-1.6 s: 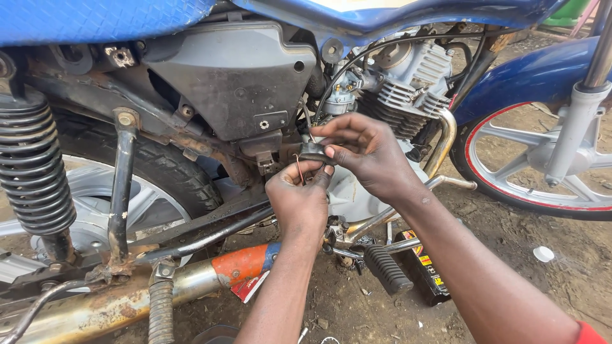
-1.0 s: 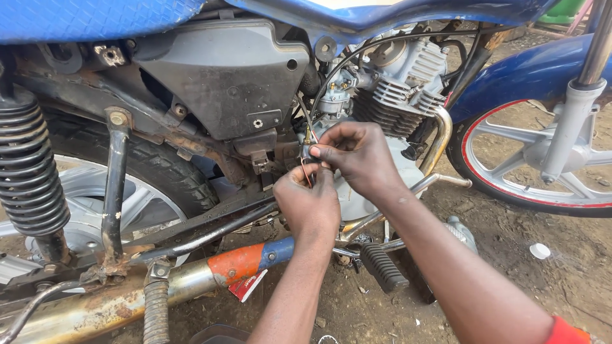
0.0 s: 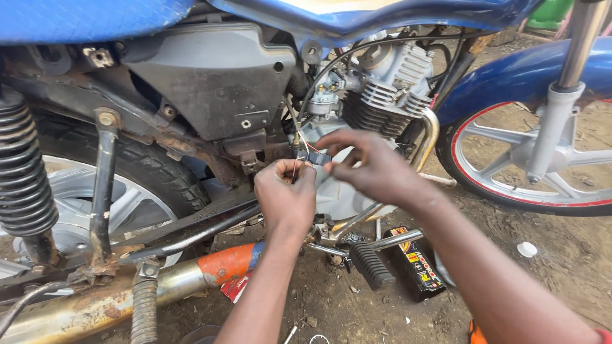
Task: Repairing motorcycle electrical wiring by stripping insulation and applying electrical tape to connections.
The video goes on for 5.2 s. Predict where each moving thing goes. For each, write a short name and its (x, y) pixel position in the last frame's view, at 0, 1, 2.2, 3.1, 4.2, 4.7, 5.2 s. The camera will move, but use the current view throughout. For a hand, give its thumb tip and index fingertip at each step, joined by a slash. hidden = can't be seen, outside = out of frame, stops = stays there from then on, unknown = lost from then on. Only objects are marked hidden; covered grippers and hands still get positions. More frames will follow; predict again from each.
black electrical tape roll: (323, 159) (328, 138) (298, 156) (332, 163) (306, 172) (323, 167) (325, 167)
black-sleeved cable with red and white wires: (302, 170) (312, 164) (294, 166) (313, 181) (328, 175) (317, 169) (322, 171)
left hand: (307, 169)/(312, 172) (314, 166)/(317, 159) (276, 159)/(274, 143) (312, 151)/(311, 147) (319, 144)/(302, 149) (320, 142)/(306, 147) (306, 146)/(299, 150)
right hand: (329, 165)/(318, 143) (335, 141)/(322, 119) (314, 152)/(289, 140) (319, 172)/(319, 168) (321, 161)/(316, 150) (317, 173)/(325, 161) (330, 145)/(322, 147)

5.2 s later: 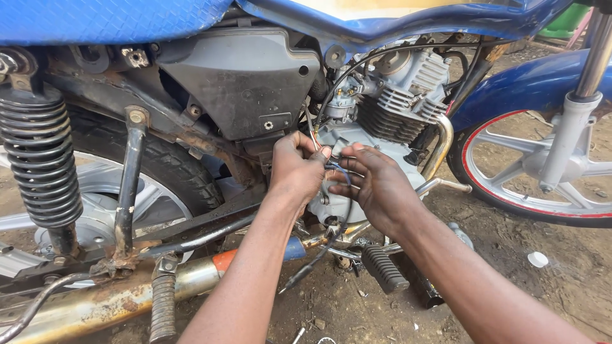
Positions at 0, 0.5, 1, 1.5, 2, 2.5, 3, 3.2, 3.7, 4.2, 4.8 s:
black electrical tape roll: (344, 170) (351, 165) (362, 171) (353, 175) (403, 138) (352, 174) (354, 163) (347, 180) (366, 158) (327, 160) (352, 168)
black-sleeved cable with red and white wires: (339, 174) (335, 180) (335, 186) (328, 185) (322, 183) (323, 188) (308, 188) (304, 188) (299, 188) (296, 181) (318, 186)
left hand: (324, 148)/(317, 152) (321, 153)/(312, 158) (330, 163)/(332, 164) (318, 159)/(325, 165) (313, 162)/(318, 171) (322, 165)/(323, 174) (321, 180)/(313, 178) (317, 177)/(310, 177) (316, 183)/(310, 175) (306, 168)/(304, 166) (326, 163)/(329, 160)
right hand: (350, 148)/(342, 150) (334, 168)/(336, 154) (337, 175)/(339, 159) (330, 171)/(332, 168) (381, 144)/(384, 146) (329, 183)/(322, 179) (334, 165)/(331, 170) (334, 181)/(304, 165) (343, 163)/(338, 158) (304, 158)/(297, 161) (335, 169)/(328, 162)

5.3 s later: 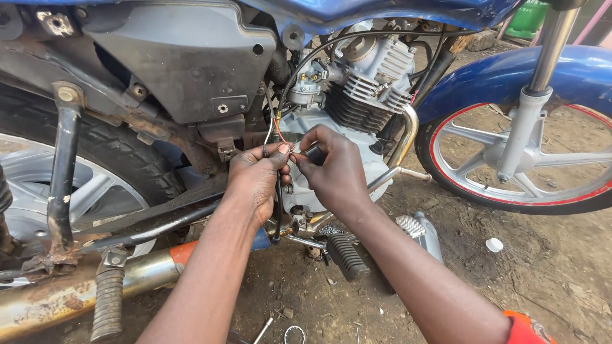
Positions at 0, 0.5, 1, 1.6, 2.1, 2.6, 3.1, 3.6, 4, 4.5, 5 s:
black electrical tape roll: (315, 155) (310, 157) (319, 157) (309, 170) (305, 169) (320, 149) (302, 171) (322, 152) (303, 172) stops
black-sleeved cable with red and white wires: (278, 170) (276, 165) (274, 167) (269, 168) (274, 167) (267, 167) (266, 168) (265, 167) (267, 168) stops
right hand: (298, 157)/(301, 148) (294, 145)/(289, 144) (301, 152)/(290, 142) (289, 148)/(285, 155) (291, 150)/(290, 149) (301, 152)/(291, 151) (290, 153)/(286, 150) (294, 148)/(291, 153) (290, 149)/(287, 148) (290, 160)/(283, 159) (291, 157)/(288, 159)

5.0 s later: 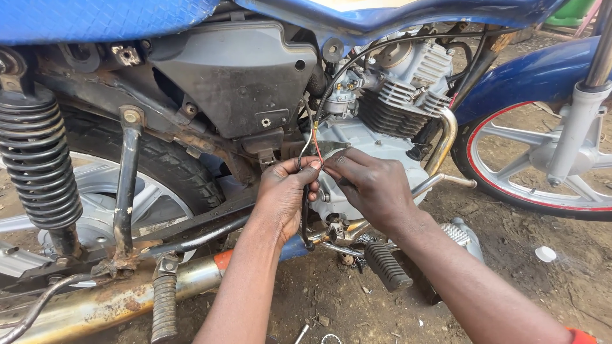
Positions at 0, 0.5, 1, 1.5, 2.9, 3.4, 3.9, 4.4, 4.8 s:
black electrical tape roll: (345, 178) (346, 176) (355, 159) (345, 179) (351, 179) (345, 163) (347, 159) (349, 171) (343, 168)
black-sleeved cable with red and white wires: (307, 183) (305, 181) (306, 180) (310, 180) (314, 184) (319, 184) (312, 186) (307, 182) (312, 182)
left hand: (321, 165)/(322, 161) (322, 165)/(324, 161) (319, 162)/(321, 157) (324, 160)/(325, 156) (314, 168)/(320, 163) (342, 173)/(339, 168) (330, 178)/(326, 175) (322, 175)/(327, 179) (321, 176)/(321, 184)
right hand: (331, 167)/(328, 169) (328, 162)/(324, 163) (329, 159)/(331, 162) (334, 157)/(327, 155) (330, 157)/(322, 157) (346, 138)/(331, 135) (337, 151)/(335, 162) (329, 169)/(324, 170) (332, 165)/(329, 168)

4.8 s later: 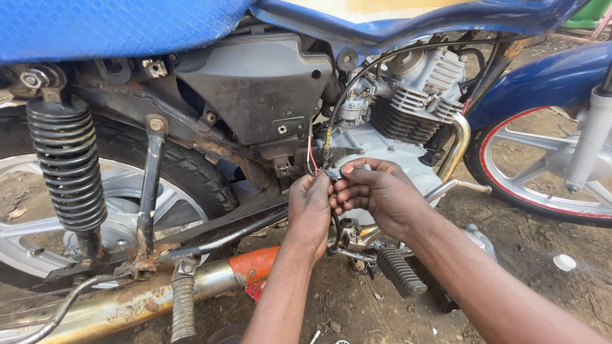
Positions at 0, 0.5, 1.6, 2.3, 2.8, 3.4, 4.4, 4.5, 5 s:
black electrical tape roll: (352, 172) (364, 170) (364, 156) (350, 168) (363, 169) (372, 174) (377, 163) (378, 162) (374, 168)
left hand: (331, 180)/(331, 188) (337, 179)/(341, 170) (347, 179)/(347, 173) (332, 185)/(302, 166) (345, 186)/(352, 183) (361, 197)/(359, 201) (364, 179)/(366, 185) (366, 181)/(367, 179) (358, 185)/(361, 186)
right hand: (341, 169)/(339, 173) (346, 169)/(343, 163) (349, 162)/(341, 165) (343, 169)/(332, 168) (355, 164)/(345, 175) (363, 161)/(355, 178) (374, 147)/(364, 163) (373, 146)/(363, 163) (369, 155)/(357, 170)

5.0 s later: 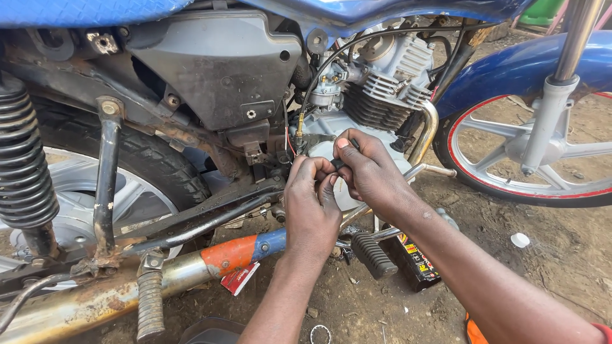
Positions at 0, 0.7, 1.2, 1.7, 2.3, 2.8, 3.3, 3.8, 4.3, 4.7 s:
black electrical tape roll: (346, 154) (356, 154) (358, 160) (346, 158) (346, 158) (355, 148) (351, 152) (361, 163) (352, 169) (331, 173)
left hand: (330, 171)/(333, 172) (337, 175)/(339, 168) (343, 181)/(349, 182) (338, 188)/(334, 192) (357, 203)/(355, 206) (345, 172)/(339, 161) (345, 177)/(349, 189) (359, 183)/(362, 191) (310, 175)/(309, 175) (299, 178)/(303, 181)
right hand: (341, 141)/(329, 157) (350, 138)/(343, 153) (349, 144)/(342, 161) (339, 166)/(333, 164) (339, 148)/(338, 152) (346, 151)/(339, 153) (342, 161)/(339, 161) (353, 143)/(359, 155) (332, 170)/(349, 172) (325, 165)/(336, 171)

